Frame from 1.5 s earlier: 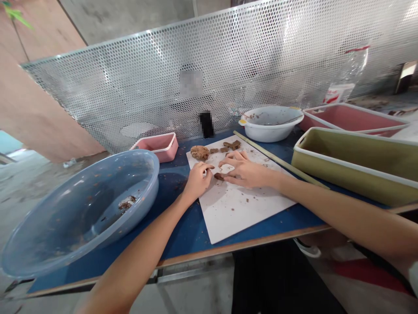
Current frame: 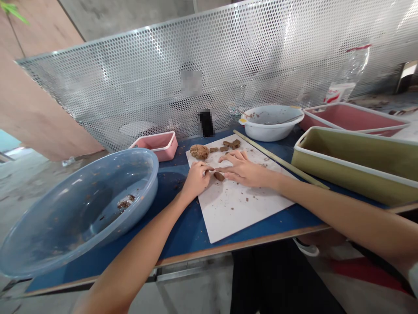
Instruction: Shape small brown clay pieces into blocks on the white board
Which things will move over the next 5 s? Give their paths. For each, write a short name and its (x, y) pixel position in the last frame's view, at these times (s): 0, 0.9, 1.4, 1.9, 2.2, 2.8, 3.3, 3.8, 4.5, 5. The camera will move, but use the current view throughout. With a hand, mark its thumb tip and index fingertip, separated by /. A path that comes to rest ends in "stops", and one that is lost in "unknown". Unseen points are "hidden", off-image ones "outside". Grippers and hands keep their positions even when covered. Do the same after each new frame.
left hand: (207, 171)/(215, 171) (204, 169)/(211, 169) (204, 169)/(211, 169) (204, 169)/(211, 168) (204, 169)/(211, 168) (204, 168)/(211, 168) (219, 180)/(221, 171) stops
right hand: (224, 176)/(215, 174) (222, 178)/(212, 171) (221, 183)/(213, 176) (223, 184)/(216, 182) (225, 180)/(217, 179) (224, 182)/(215, 178) (225, 179)/(220, 179) (229, 161)/(227, 165) (223, 175)/(223, 174) (217, 180)/(220, 178)

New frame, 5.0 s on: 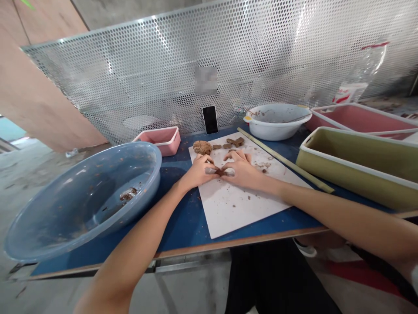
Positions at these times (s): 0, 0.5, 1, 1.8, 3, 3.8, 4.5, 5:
left hand: (220, 176)/(220, 172) (218, 176)/(218, 170) (217, 175)/(216, 171) (201, 186)/(206, 188) (204, 181)/(215, 179) (203, 168)/(212, 165) (202, 168)/(212, 164) (205, 169)/(215, 166)
right hand: (219, 177)/(222, 175) (221, 176)/(223, 175) (222, 175)/(224, 173) (228, 190)/(226, 182) (226, 184)/(227, 181) (226, 181)/(219, 175) (224, 175)/(222, 172) unknown

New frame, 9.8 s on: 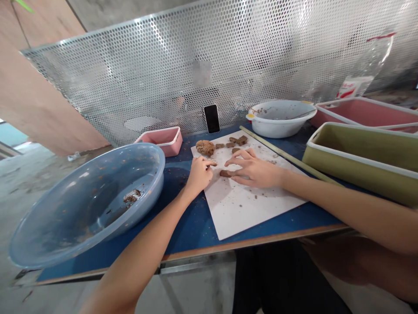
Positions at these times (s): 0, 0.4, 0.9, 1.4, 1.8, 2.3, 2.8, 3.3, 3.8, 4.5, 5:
right hand: (232, 180)/(229, 180) (232, 176)/(231, 176) (230, 181)/(221, 174) (230, 181)/(223, 176) (231, 182)/(224, 179) (231, 181)/(230, 182) (229, 182)/(220, 175) (229, 181)/(220, 175) (228, 179)/(223, 179) stops

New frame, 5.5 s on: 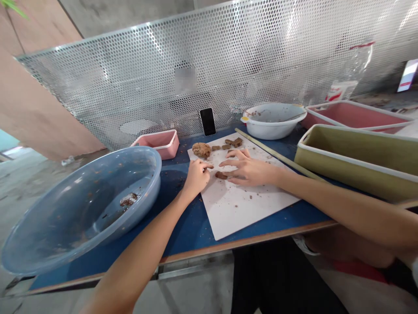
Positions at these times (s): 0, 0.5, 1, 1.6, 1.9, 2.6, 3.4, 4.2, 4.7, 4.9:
left hand: (204, 170)/(214, 168) (204, 169)/(214, 167) (218, 176)/(224, 172) (217, 181)/(221, 174) (219, 181)/(219, 175) (220, 179)/(219, 175) stops
right hand: (231, 181)/(226, 182) (232, 178)/(226, 178) (230, 178)/(227, 175) (229, 180)/(226, 175) (229, 178)/(226, 176) (221, 178)/(221, 176) stops

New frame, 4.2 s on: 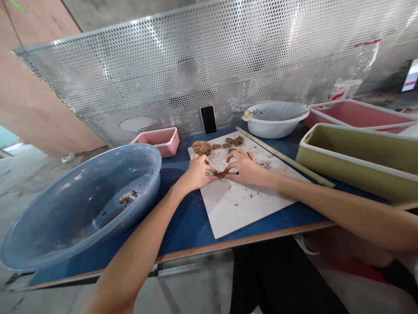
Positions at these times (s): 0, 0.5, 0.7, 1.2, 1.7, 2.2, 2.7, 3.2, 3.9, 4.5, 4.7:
left hand: (222, 178)/(216, 174) (224, 177)/(218, 176) (222, 177)/(216, 176) (206, 185)/(209, 187) (207, 186)/(209, 191) (199, 168)/(207, 161) (199, 166)/(207, 160) (200, 165)/(207, 160) (218, 175)/(217, 170) (219, 178)/(218, 175) (219, 178)/(218, 176)
right hand: (223, 175)/(225, 176) (221, 175)/(223, 176) (222, 175)/(224, 176) (231, 182)/(226, 172) (231, 193)/(225, 181) (225, 187)/(219, 177) (223, 188)/(217, 178) (221, 188)/(216, 179) (223, 188)/(216, 174) (222, 191)/(217, 177) (224, 190)/(220, 175)

